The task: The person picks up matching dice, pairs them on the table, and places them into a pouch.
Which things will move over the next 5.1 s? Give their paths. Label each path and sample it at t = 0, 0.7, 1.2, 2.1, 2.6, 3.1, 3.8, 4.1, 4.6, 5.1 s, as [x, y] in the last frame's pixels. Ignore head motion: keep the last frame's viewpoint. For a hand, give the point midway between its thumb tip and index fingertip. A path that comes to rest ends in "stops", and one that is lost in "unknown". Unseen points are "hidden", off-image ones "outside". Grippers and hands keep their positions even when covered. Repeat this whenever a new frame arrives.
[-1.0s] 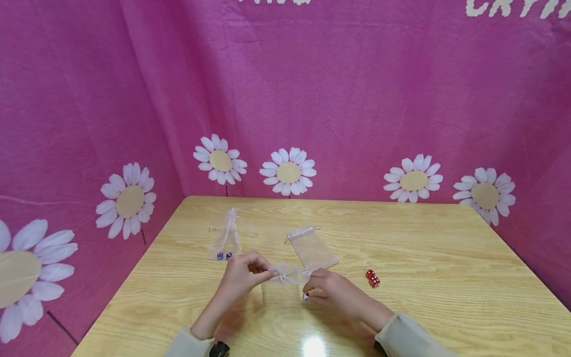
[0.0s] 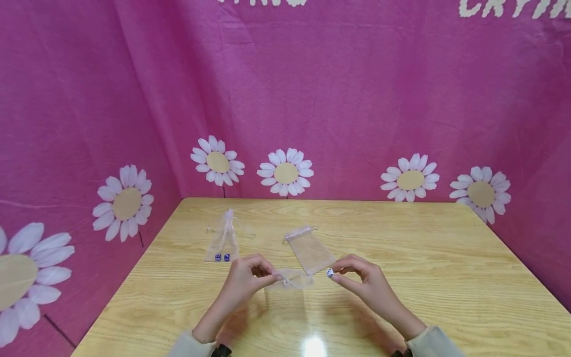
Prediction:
white die: [330, 273] [305, 279] [302, 293] [296, 300] [295, 301] [294, 301] [296, 303] [292, 295] [293, 295] [281, 284]
sheer drawstring pouch: [287, 291] [288, 291] [293, 292] [297, 293] [296, 286] [296, 284] [296, 285] [295, 281] [295, 280] [283, 269]
left hand: [282, 271] [287, 273] [289, 275] [289, 273] [284, 266] [279, 264] [266, 258] [258, 256] [254, 254] [242, 246]
right hand: [333, 269] [308, 275] [309, 275] [318, 285] [316, 277] [319, 274] [329, 258] [338, 254] [343, 249] [329, 237]

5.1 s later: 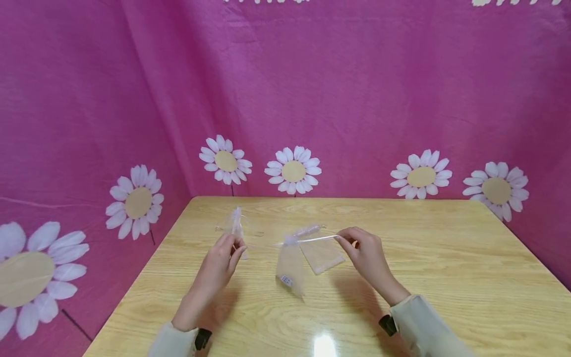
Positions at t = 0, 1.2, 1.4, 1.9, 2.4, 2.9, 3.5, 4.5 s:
white die: [289, 283] [278, 256] stops
sheer drawstring pouch: [290, 268] [277, 237] stops
sheer drawstring pouch: [319, 251] [319, 251] [319, 251] [319, 251] [323, 245] [333, 250] [335, 255] [329, 266]
left hand: [250, 245] [251, 216] [254, 216] [262, 218] [288, 224] [323, 243] [326, 261] [322, 270]
right hand: [337, 235] [310, 214] [309, 215] [311, 221] [331, 226] [370, 236] [381, 253] [381, 279]

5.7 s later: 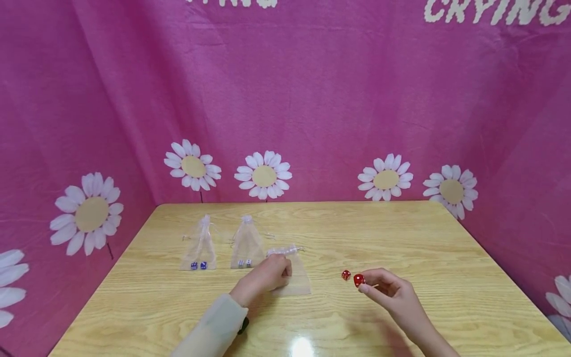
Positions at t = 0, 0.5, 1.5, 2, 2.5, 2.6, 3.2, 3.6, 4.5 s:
larger red die: [359, 281] [320, 289] [296, 333] stops
smaller red die: [346, 275] [346, 275] [346, 275] [346, 275] [346, 275] [346, 275] [346, 274] [346, 272] [365, 273]
right hand: [359, 276] [323, 284] [296, 331] [299, 330] [326, 288] [335, 283] [348, 269] [345, 271] [363, 270]

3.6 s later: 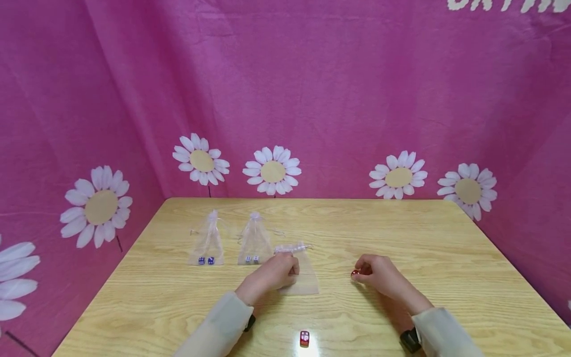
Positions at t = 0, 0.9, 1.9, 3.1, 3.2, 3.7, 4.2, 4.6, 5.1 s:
smaller red die: [355, 273] [375, 275] [344, 290] [323, 335] stops
right hand: [354, 271] [373, 272] [343, 288] [321, 333] [322, 332] [329, 309] [336, 294] [337, 287] [332, 275]

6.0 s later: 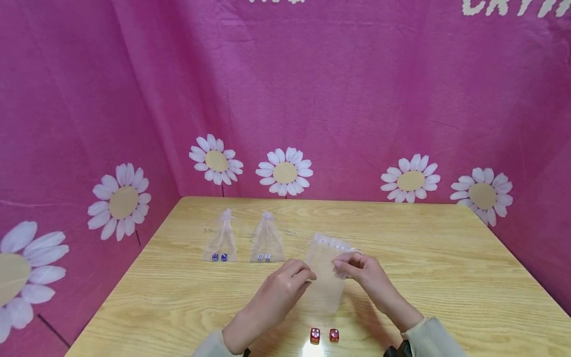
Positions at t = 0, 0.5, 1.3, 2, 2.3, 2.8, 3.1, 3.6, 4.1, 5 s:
sheer drawstring pouch: [326, 273] [323, 264] [319, 287] [320, 287] [320, 288] [322, 283] [319, 280] [319, 278] [319, 278] [323, 282]
smaller red die: [334, 334] [334, 334] [334, 334] [334, 334] [334, 334] [334, 334] [334, 334] [335, 333] [339, 313] [347, 285]
left hand: [315, 275] [303, 249] [309, 271] [311, 279] [311, 279] [310, 273] [308, 270] [308, 270] [308, 269] [311, 273]
right hand: [335, 259] [334, 265] [332, 279] [334, 281] [333, 280] [352, 277] [342, 302] [333, 331] [340, 310] [348, 281]

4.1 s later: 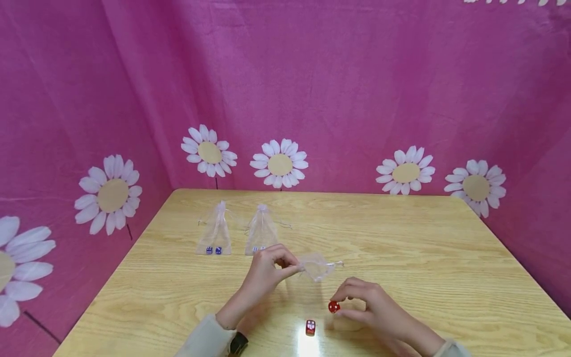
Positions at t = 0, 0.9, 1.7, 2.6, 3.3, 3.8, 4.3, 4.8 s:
larger red die: [310, 326] [310, 326] [310, 326] [310, 326] [310, 326] [315, 309] [332, 288] [331, 279]
smaller red die: [334, 306] [342, 278] hidden hidden hidden hidden hidden hidden
right hand: [335, 303] [344, 275] [330, 275] [335, 291] [310, 324] [316, 307] [333, 285] [332, 277]

